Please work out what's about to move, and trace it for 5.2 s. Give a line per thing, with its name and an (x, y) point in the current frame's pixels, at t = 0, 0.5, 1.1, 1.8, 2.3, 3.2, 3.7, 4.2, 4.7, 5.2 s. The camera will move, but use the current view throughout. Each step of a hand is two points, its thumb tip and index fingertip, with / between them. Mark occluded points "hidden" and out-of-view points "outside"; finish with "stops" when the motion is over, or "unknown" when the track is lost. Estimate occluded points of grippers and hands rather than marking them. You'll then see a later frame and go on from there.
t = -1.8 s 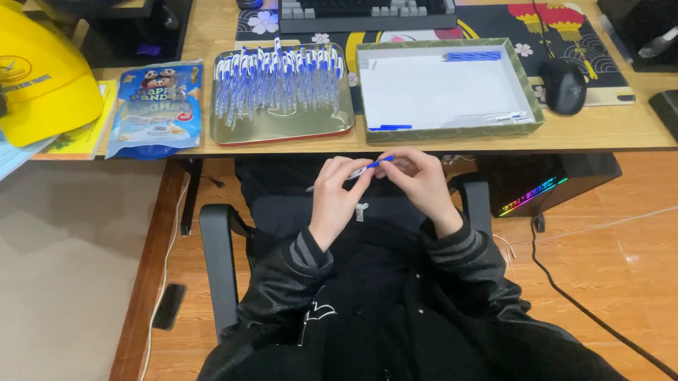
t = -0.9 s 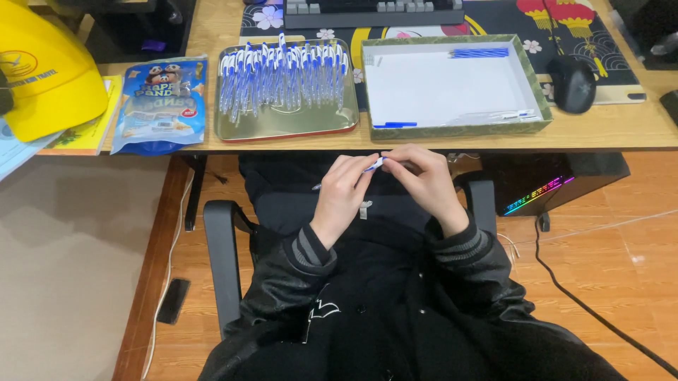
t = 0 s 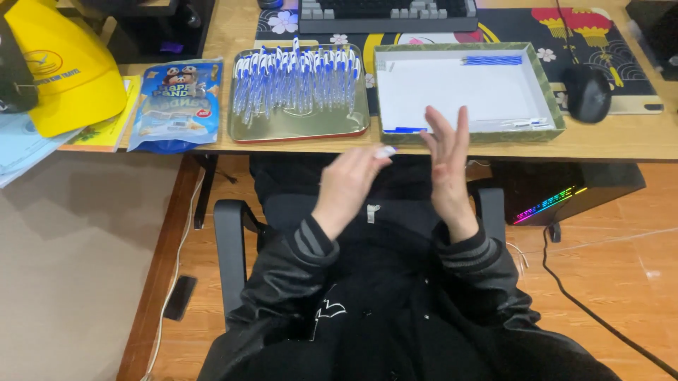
clear pen with white clip: (373, 157) (230, 71) (234, 80) hidden hidden hidden hidden hidden hidden hidden
clear pen with white clip: hidden hidden (498, 125) (508, 93) (371, 115) (353, 132) (375, 170) stops
left hand: (389, 158)/(384, 148) (230, 64)/(221, 65) (236, 68)/(229, 67) (291, 75)/(293, 66) (369, 122)/(380, 119) (348, 139)/(349, 130) (387, 166)/(393, 163) (391, 176)/(392, 162) stops
right hand: (443, 173)/(463, 107) (511, 89)/(545, 50) (491, 117)/(488, 111) (497, 91)/(494, 81) (373, 83)/(368, 77) (402, 80)/(400, 85) (393, 161)/(392, 152) (398, 169)/(396, 162) (394, 171)/(387, 167) (484, 59)/(490, 75)

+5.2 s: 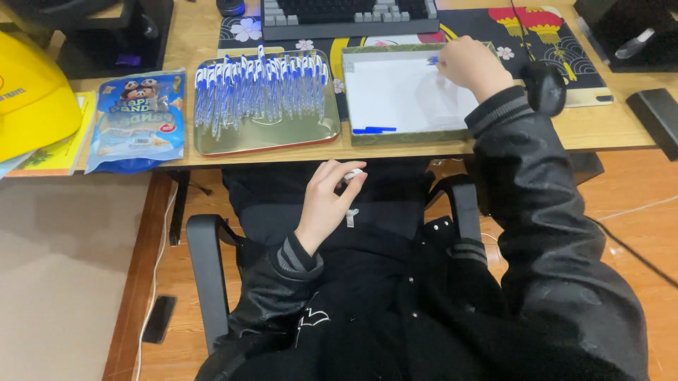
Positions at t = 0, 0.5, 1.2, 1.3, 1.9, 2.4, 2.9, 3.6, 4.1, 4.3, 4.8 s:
clear pen with white clip: (345, 180) (344, 179) (340, 185) (344, 191) (346, 193) (340, 189) (339, 184) (340, 185) (331, 180) (333, 177) (312, 170)
blue ink refill: hidden (445, 63) (414, 142) (396, 159) (397, 154) (368, 173) hidden hidden hidden hidden hidden
left hand: (362, 177)/(365, 168) (360, 176)/(362, 167) (359, 180)/(364, 171) (365, 184)/(370, 177) (367, 188)/(371, 181) (360, 180)/(364, 173) (358, 177)/(364, 171) (359, 177)/(365, 171) (347, 170)/(357, 161) (348, 170)/(356, 162) (323, 159)/(329, 153)
right hand: (447, 59)/(454, 75) (454, 72)/(460, 72) (400, 143)/(396, 134) (392, 160)/(390, 155) (392, 159)/(397, 145) (366, 181)/(361, 168) (398, 132)/(394, 128) (417, 131)/(416, 126) (447, 52)/(451, 67) (384, 72)/(380, 71) (391, 130)/(396, 129)

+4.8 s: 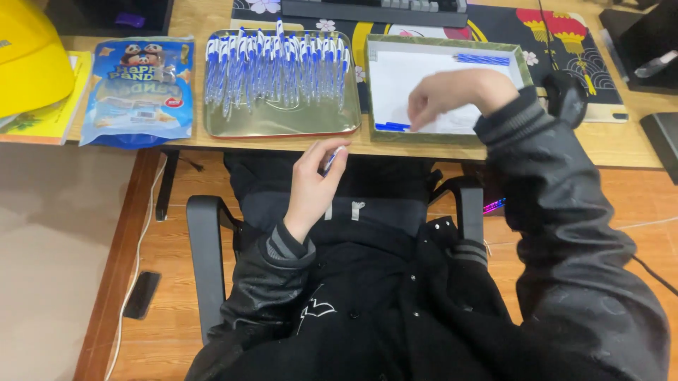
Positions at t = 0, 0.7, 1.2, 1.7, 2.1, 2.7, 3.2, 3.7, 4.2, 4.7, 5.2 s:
clear pen with white clip: (329, 162) (342, 171) (338, 168) (363, 195) (364, 193) (361, 193) (360, 185) (362, 185) (373, 179) (377, 179) (233, 62)
blue pen plunger: (394, 126) (388, 123) (391, 105) (396, 180) (400, 180) (395, 178) (393, 175) (389, 178) (402, 170) (405, 174) hidden
left hand: (344, 152)/(349, 145) (358, 162)/(365, 153) (355, 159)/(360, 154) (388, 189)/(393, 184) (388, 189)/(387, 182) (386, 186)/(386, 180) (380, 186)/(381, 173) (379, 187)/(382, 174) (374, 184)/(383, 166) (376, 182)/(384, 174) (242, 47)/(244, 71)
right hand: (412, 126)/(416, 125) (393, 126)/(391, 120) (394, 108)/(392, 109) (396, 180)/(402, 167) (401, 180)/(405, 167) (399, 178)/(398, 167) (402, 175)/(404, 165) (394, 179)/(394, 172) (419, 161)/(413, 146) (475, 175)/(485, 111) (509, 98)/(528, 64)

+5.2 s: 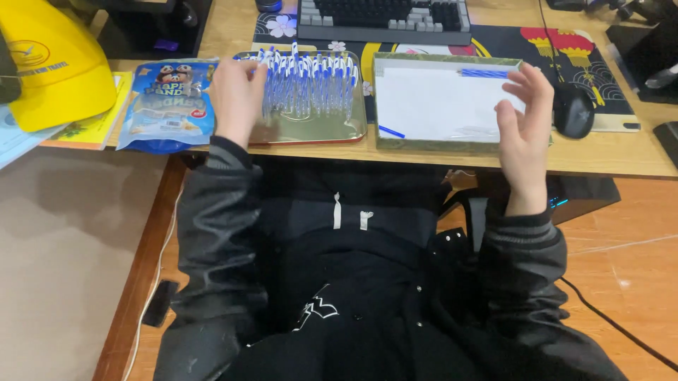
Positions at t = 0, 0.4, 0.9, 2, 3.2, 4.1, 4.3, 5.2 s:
clear pen with white clip: hidden hidden hidden hidden hidden (346, 95) (347, 102) (353, 114)
left hand: (262, 64)/(263, 85) (259, 65)/(245, 61) (307, 66)/(305, 65) (387, 131)/(387, 129) (418, 131)/(419, 97) (349, 110)/(352, 102) (362, 119)/(361, 89) (362, 115)/(363, 106)
right hand: (506, 100)/(522, 68) (472, 90)/(469, 81) (465, 112)/(463, 114) (463, 79)/(472, 77) (447, 95)/(447, 83) (396, 135)/(394, 130) (394, 132)/(394, 127) (408, 133)/(405, 131)

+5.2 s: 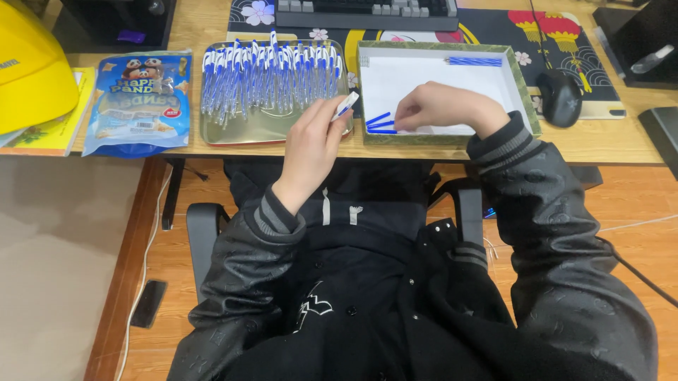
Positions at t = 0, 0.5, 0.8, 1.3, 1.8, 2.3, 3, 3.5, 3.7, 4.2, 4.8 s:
clear pen with white clip: (339, 112) (344, 122) (344, 128) (346, 131) (362, 150) (358, 150) (357, 146) (355, 151) (353, 160) (354, 164) (350, 160)
blue ink refill: hidden hidden hidden hidden hidden hidden (460, 65) (437, 45) (431, 89) (410, 119) hidden
left hand: (348, 114)/(349, 103) (357, 124)/(354, 111) (356, 129)/(354, 113) (358, 128)/(359, 118) (376, 147)/(382, 133) (373, 148)/(377, 134) (372, 141)/(378, 133) (372, 143)/(381, 135) (374, 155)/(377, 151) (378, 158)/(380, 149) (371, 151)/(375, 142)
right hand: (397, 128)/(393, 125) (374, 70)/(371, 70) (380, 74)/(380, 74) (384, 83)/(386, 88) (385, 140)/(386, 131) (399, 113)/(395, 112) (473, 58)/(475, 65) (443, 45)/(426, 47) (424, 84)/(424, 75) (393, 131)/(394, 121) (396, 120)/(398, 118)

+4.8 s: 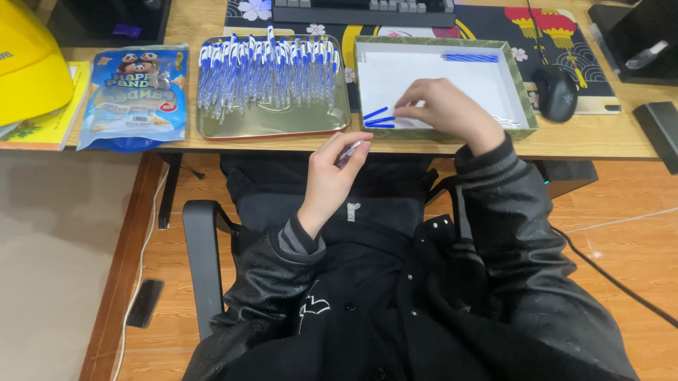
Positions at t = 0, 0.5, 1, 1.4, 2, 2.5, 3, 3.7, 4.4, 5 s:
clear pen with white clip: (347, 153) (347, 153) (350, 158) (355, 177) (356, 182) (357, 182) (359, 181) (358, 177) (373, 189) (296, 90)
blue pen plunger: (380, 121) (380, 119) (384, 148) (393, 169) (399, 170) (391, 168) (390, 166) (384, 164) hidden hidden
left hand: (368, 144)/(372, 135) (369, 145)/(372, 135) (373, 148)/(377, 140) (378, 168)/(383, 161) (380, 175)/(383, 169) (379, 178)/(382, 168) (378, 179)/(381, 162) (370, 180)/(368, 156) (389, 194)/(388, 176) (301, 101)/(301, 95)
right hand: (393, 113)/(395, 112) (393, 119)/(390, 115) (382, 148)/(380, 139) (395, 173)/(393, 159) (394, 167)/(390, 158) (391, 167)/(386, 161) (385, 168)/(386, 160) (387, 161)/(383, 162) (393, 192)/(405, 126) (488, 130)/(509, 90)

